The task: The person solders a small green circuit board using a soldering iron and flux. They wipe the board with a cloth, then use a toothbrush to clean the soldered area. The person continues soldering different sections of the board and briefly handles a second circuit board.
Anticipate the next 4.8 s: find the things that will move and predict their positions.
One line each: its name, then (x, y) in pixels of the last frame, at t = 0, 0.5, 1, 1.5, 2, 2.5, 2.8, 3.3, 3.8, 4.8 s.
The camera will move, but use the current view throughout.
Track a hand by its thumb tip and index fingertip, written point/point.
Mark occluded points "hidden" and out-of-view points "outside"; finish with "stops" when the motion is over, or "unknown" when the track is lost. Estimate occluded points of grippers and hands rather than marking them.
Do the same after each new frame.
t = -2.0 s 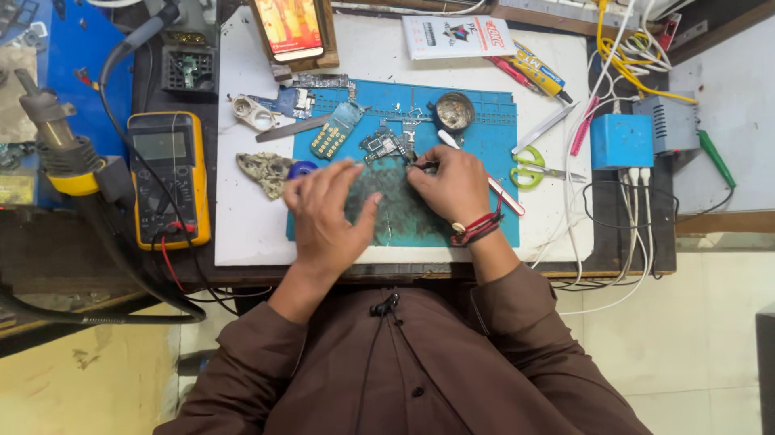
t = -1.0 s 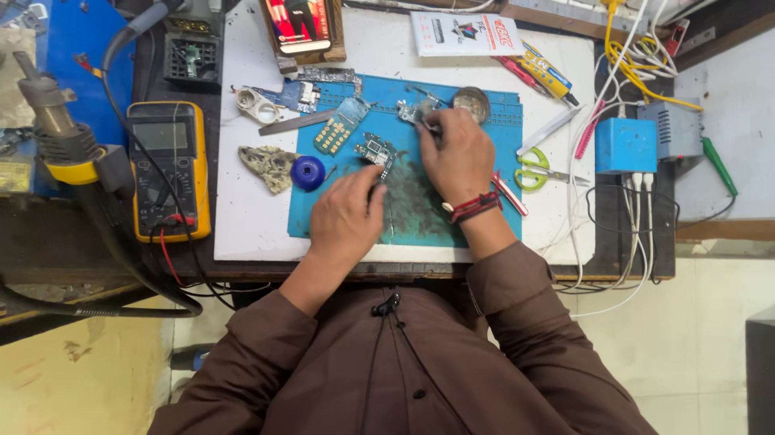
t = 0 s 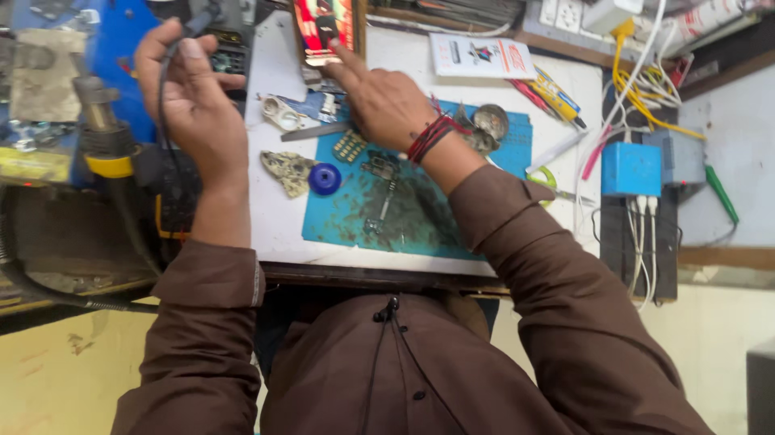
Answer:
grey soldering iron: (200, 22) (224, 97) (479, 128) (453, 222) (443, 218) (443, 218) (442, 220) (449, 223) (440, 225) (437, 226)
left hand: (188, 50)/(175, 27) (243, 107)/(242, 99) (447, 363)/(472, 335) (392, 224)/(378, 200) (380, 222)/(384, 200) (379, 222)/(383, 200) (380, 220)/(381, 197) (380, 221)/(384, 199) (390, 224)/(384, 204) (390, 224)/(384, 204)
right hand: (359, 101)/(335, 58) (324, 145)/(333, 81) (467, 112)/(471, 96) (433, 214)/(436, 206) (421, 213)/(426, 207) (418, 215)/(423, 208) (418, 216)/(423, 209) (428, 216)/(435, 209) (419, 217)/(428, 214) (417, 221)/(423, 214)

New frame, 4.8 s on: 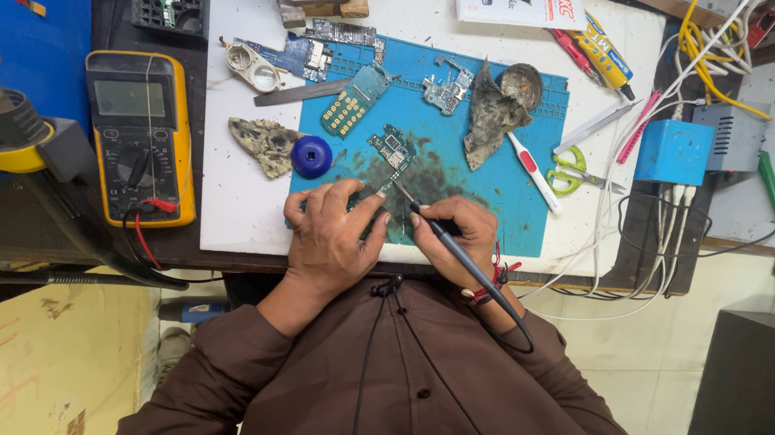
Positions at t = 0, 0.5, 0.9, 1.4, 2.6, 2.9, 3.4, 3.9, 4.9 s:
grey soldering iron: (441, 233) (442, 232) (442, 232) (441, 232) (450, 223) (459, 219) (446, 235) (439, 237) (435, 237)
round blue-topped solder spool: (311, 156) (311, 156) (311, 156) (311, 156) (310, 156) (352, 175) (373, 183) stops
left hand: (384, 220)/(378, 195) (384, 219)/(378, 196) (384, 220)/(378, 197) (384, 220)/(378, 197) (332, 175)/(296, 139) (364, 191)/(342, 152) (382, 198)/(371, 165) (382, 199)/(371, 165) (385, 204)/(368, 167)
right hand: (417, 217)/(424, 211) (417, 217)/(426, 211) (416, 215)/(426, 211) (416, 213)/(425, 208) (426, 203)/(437, 198) (437, 200)/(448, 195) (423, 216)/(435, 210) (414, 219)/(426, 211) (412, 219)/(423, 215)

